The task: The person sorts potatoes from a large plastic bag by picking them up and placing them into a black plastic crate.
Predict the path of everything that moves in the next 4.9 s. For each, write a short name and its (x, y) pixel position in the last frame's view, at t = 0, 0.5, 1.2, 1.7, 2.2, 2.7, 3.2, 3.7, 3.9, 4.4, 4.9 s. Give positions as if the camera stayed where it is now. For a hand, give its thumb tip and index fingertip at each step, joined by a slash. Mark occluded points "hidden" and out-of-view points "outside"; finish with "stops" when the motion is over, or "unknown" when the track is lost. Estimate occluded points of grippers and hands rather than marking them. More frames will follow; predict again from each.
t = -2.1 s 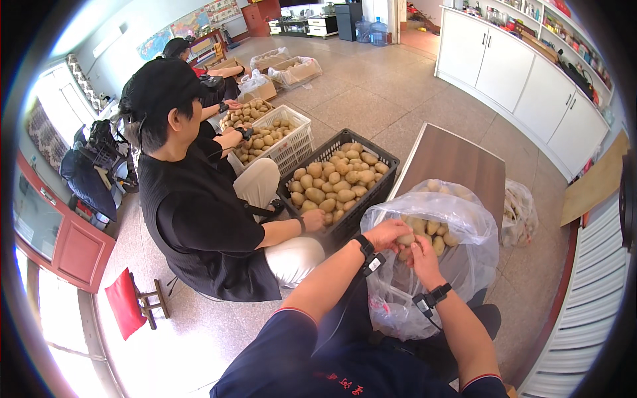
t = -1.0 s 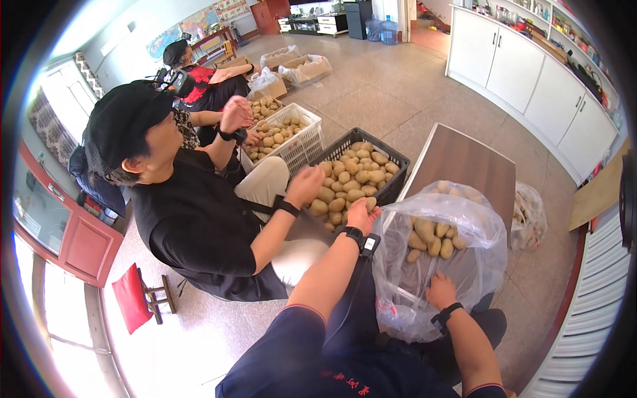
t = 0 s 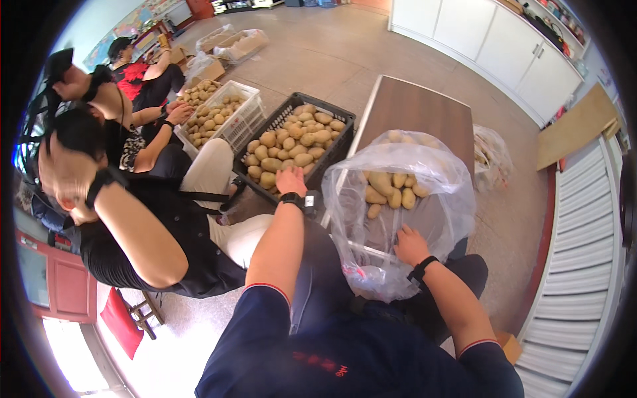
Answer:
large clear plastic bag: (398, 212) (414, 211) (411, 207) (414, 209) (415, 214) (417, 217) stops
large oblong potato: hidden hidden hidden hidden (414, 207) (421, 212) (421, 214) (422, 229) (421, 231) (415, 218) (392, 208)
left hand: (297, 169)/(297, 159) (331, 163)/(331, 162) (356, 166)/(360, 168) (358, 166)/(362, 168) (359, 166)/(362, 169) (362, 168)/(365, 170) (361, 168)/(365, 170) (367, 169)/(370, 172) (369, 171)/(370, 173) (379, 178)/(381, 180) (393, 184)/(393, 190)
right hand: (398, 244)/(400, 234) (413, 227)/(416, 215) (402, 196)/(394, 183) (405, 204)/(401, 189) (409, 214)/(403, 203) (409, 225)/(405, 211) (413, 237)/(410, 220) (413, 243)/(416, 225) (416, 243)/(421, 226) (413, 221)/(419, 207) (396, 206)/(394, 200)

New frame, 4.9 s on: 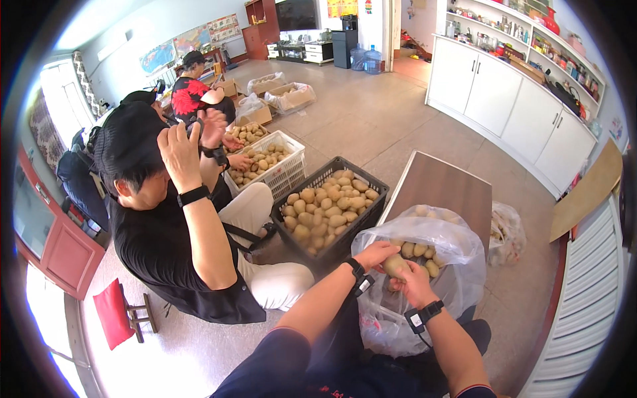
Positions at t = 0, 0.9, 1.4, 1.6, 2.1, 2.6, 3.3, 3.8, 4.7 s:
large oblong potato: (396, 267) (384, 240) (347, 229) (339, 230) hidden hidden hidden hidden hidden
small yellow potato: (394, 285) (394, 285) (394, 285) (394, 285) (394, 285) (394, 285) (396, 289) (412, 282) (394, 263)
left hand: (399, 245)/(398, 250) (381, 225)/(385, 232) (337, 220)/(343, 222) (329, 221)/(335, 223) (328, 233)/(322, 233) (336, 230)/(338, 230) (344, 225)/(347, 223) (375, 230)/(375, 231) (399, 249)/(399, 255)
right hand: (400, 266)/(398, 260) (406, 292)/(406, 294) (402, 315)/(407, 302) (401, 315)/(406, 304) (402, 313)/(406, 302) (399, 297)/(399, 280) (399, 296)/(397, 291) (409, 282)/(411, 280) (398, 260)/(396, 256)

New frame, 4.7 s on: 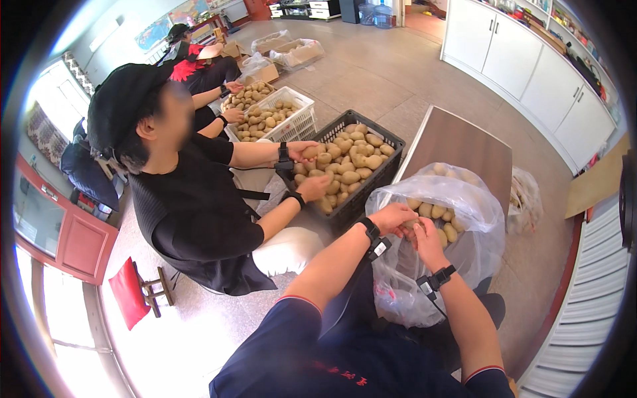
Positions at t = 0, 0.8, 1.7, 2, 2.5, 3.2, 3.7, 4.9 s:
small yellow potato: (410, 225) (391, 197) (357, 188) hidden hidden hidden hidden hidden
oval yellow potato: (441, 238) (441, 238) (441, 238) (441, 238) (441, 238) (445, 259) (452, 242) (420, 223)
left hand: (417, 211)/(416, 217) (389, 184)/(392, 187) (362, 192)/(353, 195) (354, 193)/(344, 198) (342, 198)/(342, 197) (360, 182)/(360, 179) (399, 196)/(399, 198) (415, 207)/(412, 215)
right hand: (415, 222)/(413, 218) (433, 246)/(435, 229) (437, 261)/(440, 248) (435, 262)/(437, 249) (434, 265)/(436, 252) (428, 260)/(434, 247) (428, 238)/(425, 230) (424, 221)/(414, 233)

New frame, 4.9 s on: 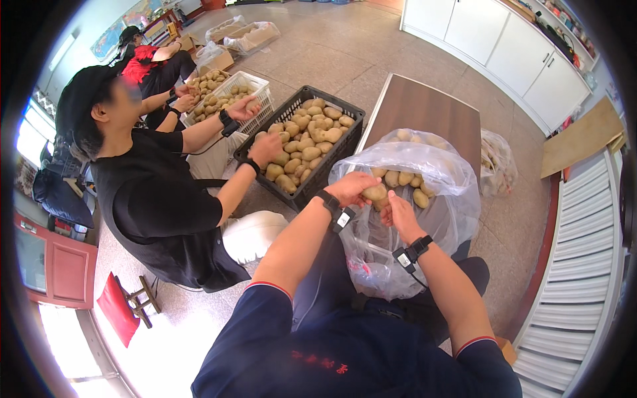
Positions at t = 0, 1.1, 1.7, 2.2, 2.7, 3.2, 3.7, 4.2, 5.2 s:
oval yellow potato: (374, 191) (302, 163) hidden hidden hidden hidden hidden hidden hidden
long yellow potato: (380, 203) (380, 203) (380, 203) (380, 195) (384, 197) (400, 217) (409, 227) (389, 192) (307, 157)
left hand: (380, 176)/(378, 185) (299, 156)/(299, 157) (300, 155)/(298, 154) (319, 153)/(317, 150) (326, 153)/(323, 150) (333, 155)/(329, 150) (348, 156)/(347, 155) (375, 169)/(376, 176) (302, 151)/(305, 151)
right hand: (392, 190)/(383, 203) (385, 226)/(386, 227) (384, 226)/(387, 225) (384, 207)/(383, 191) (380, 208)/(376, 200) (393, 228)/(389, 217) (403, 230)/(408, 214) (388, 190)/(388, 181) (395, 245)/(404, 236)

